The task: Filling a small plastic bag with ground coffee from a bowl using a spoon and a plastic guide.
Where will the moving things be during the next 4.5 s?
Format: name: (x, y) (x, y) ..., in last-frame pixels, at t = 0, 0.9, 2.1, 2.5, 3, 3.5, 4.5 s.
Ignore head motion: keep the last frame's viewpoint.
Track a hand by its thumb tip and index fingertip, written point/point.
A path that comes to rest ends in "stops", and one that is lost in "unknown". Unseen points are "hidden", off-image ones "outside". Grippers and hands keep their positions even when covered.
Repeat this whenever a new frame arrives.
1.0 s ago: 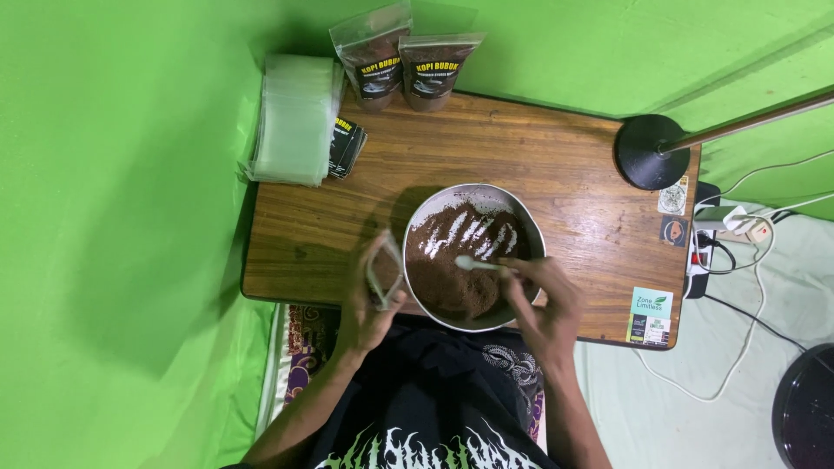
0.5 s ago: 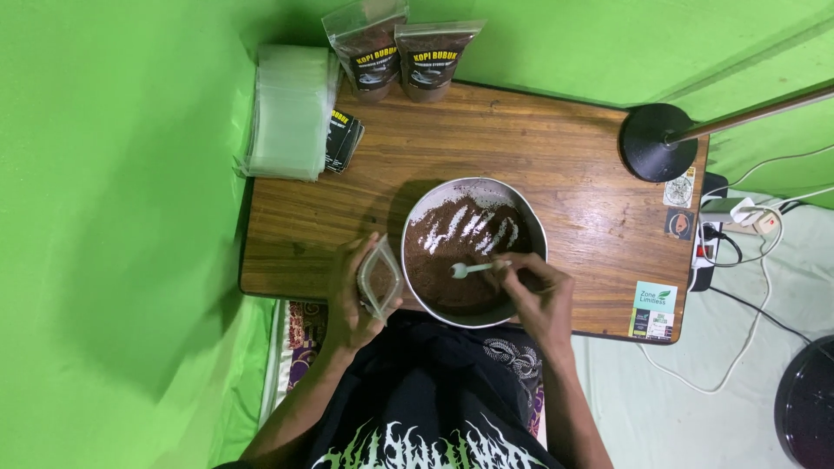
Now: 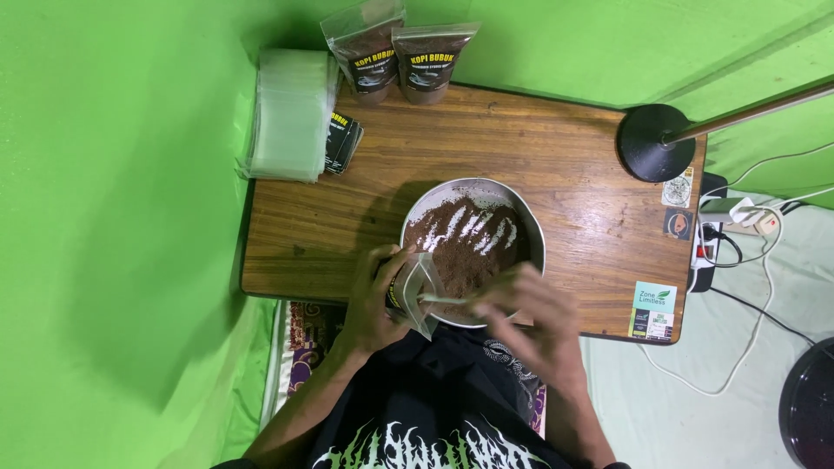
small clear plastic coffee pouch: (412, 293) (381, 292) (376, 283) (422, 288) (367, 280) (392, 289) (392, 280)
small white plastic spoon: (446, 300) (481, 267) (481, 269) (481, 281) (475, 269) (482, 272) (488, 260)
left hand: (429, 295)/(410, 247) (406, 306)/(384, 248) (394, 299)/(375, 244) (435, 313)/(420, 254) (384, 311)/(372, 241) (414, 311)/(387, 248) (412, 303)/(386, 243)
right hand: (477, 309)/(473, 311) (506, 264)/(503, 259) (504, 268)/(502, 265) (516, 287)/(516, 281) (493, 279)/(490, 272) (508, 273)/(506, 265) (512, 267)/(511, 260)

